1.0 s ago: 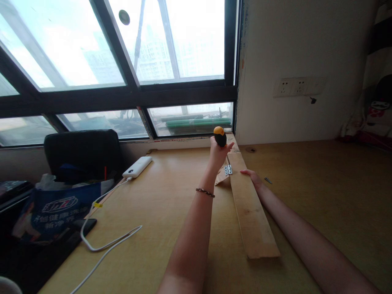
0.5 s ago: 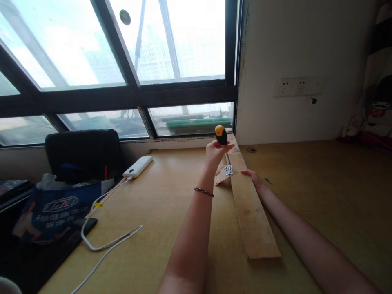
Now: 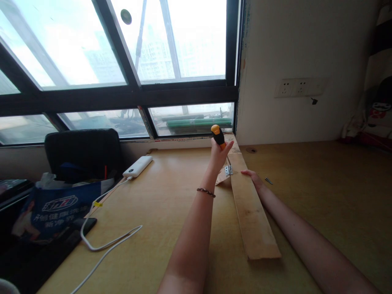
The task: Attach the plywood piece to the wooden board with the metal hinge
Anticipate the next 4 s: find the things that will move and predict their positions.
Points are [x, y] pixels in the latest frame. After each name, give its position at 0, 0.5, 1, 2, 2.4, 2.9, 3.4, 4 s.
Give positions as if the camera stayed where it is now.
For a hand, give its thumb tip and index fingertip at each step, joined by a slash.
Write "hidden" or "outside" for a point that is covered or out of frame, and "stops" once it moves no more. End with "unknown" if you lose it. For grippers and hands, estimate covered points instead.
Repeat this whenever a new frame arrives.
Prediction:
yellow and black screwdriver: [222, 145] [218, 147] [228, 144] [228, 142] [232, 145] stops
left hand: [231, 142]/[224, 141] [230, 143]/[224, 147] [233, 143]/[226, 140] [233, 145]/[233, 142] [238, 148]/[235, 147] [237, 147]/[236, 142] [233, 147]/[235, 146] [237, 150]/[235, 147]

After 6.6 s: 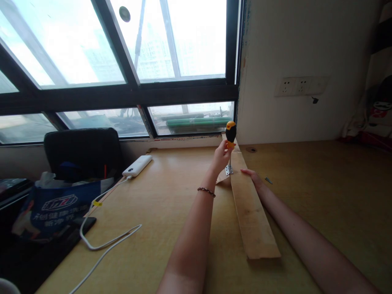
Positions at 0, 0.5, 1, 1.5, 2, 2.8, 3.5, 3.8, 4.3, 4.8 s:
yellow and black screwdriver: [231, 143] [231, 145] [233, 144] [221, 135] [220, 139] [219, 144] [223, 146] [220, 145] [215, 145] [212, 147]
left hand: [234, 147]/[234, 142] [239, 150]/[235, 144] [236, 148]/[236, 140] [227, 139]/[223, 136] unknown

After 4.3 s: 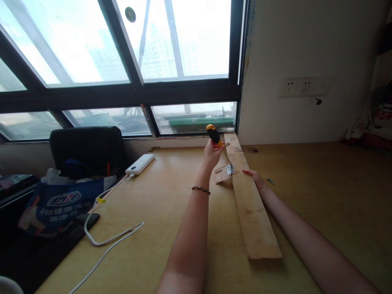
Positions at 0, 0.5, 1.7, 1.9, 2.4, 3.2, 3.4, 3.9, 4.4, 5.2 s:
yellow and black screwdriver: [219, 145] [216, 146] [205, 170] [202, 179] [207, 190] stops
small metal screw: [269, 180] [269, 180] [269, 180] [269, 180] hidden hidden hidden hidden hidden [259, 177]
left hand: [226, 147]/[220, 142] [222, 143]/[216, 141] [209, 163]/[207, 161] [206, 171]/[205, 169] [211, 181]/[208, 177] [211, 177]/[205, 171] [213, 177]/[206, 169] [225, 186]/[220, 165] [220, 182]/[218, 165] [218, 180]/[215, 164]
right hand: [243, 172]/[235, 173] [243, 172]/[235, 173] [243, 172]/[239, 173] [250, 173]/[250, 172] [266, 180]/[262, 179] [267, 181]/[263, 181] [266, 180]/[263, 181] [264, 179]/[260, 180] [261, 177]/[258, 177] [261, 174]/[260, 172]

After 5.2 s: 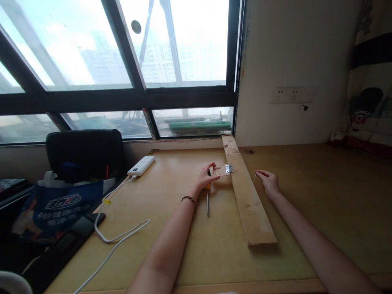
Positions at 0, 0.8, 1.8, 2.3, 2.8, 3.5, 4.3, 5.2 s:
small metal screw: [255, 175] [229, 166] hidden hidden hidden hidden hidden hidden
small metal screw: [266, 180] [266, 180] hidden hidden [255, 171] [233, 168] hidden hidden
right hand: [257, 172]/[256, 171] [232, 167]/[228, 166] [238, 162]/[234, 161] [266, 181]/[261, 179] [258, 171]/[257, 170] [234, 169]/[234, 170] [243, 165]/[240, 166] [231, 174]/[234, 156]

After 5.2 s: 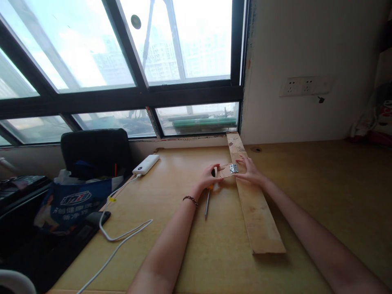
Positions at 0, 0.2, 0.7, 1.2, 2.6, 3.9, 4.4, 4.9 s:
yellow and black screwdriver: [211, 188] [211, 188] [211, 188] [202, 177] [213, 150] [219, 146] [222, 147] [224, 147]
left hand: [222, 180]/[221, 166] [222, 179]/[220, 165] [222, 182]/[217, 162] [209, 166]/[202, 166] [216, 142]/[213, 148] [227, 144]/[217, 140] [229, 144]/[220, 139] [233, 145]/[219, 138]
right hand: [236, 175]/[239, 155] [235, 178]/[232, 156] [233, 176]/[231, 161] stops

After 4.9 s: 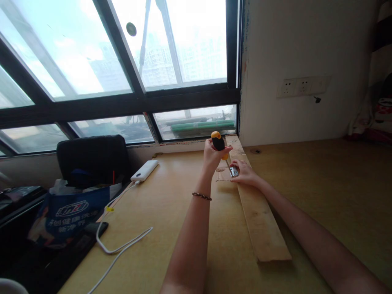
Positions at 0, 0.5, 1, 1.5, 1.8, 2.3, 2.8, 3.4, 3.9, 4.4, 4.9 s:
yellow and black screwdriver: [223, 152] [220, 151] [224, 150] [225, 148] [227, 152] [221, 151] [224, 150] [228, 147] [231, 146] [230, 151] [226, 148]
left hand: [232, 148]/[218, 142] [226, 144]/[217, 143] [230, 150]/[225, 144] [229, 146]/[227, 143] [236, 147]/[230, 148] [232, 149]/[226, 148] [235, 151]/[230, 150] [233, 151]/[231, 149] [233, 151]/[234, 147] [240, 153]/[234, 153] [235, 153]/[229, 149]

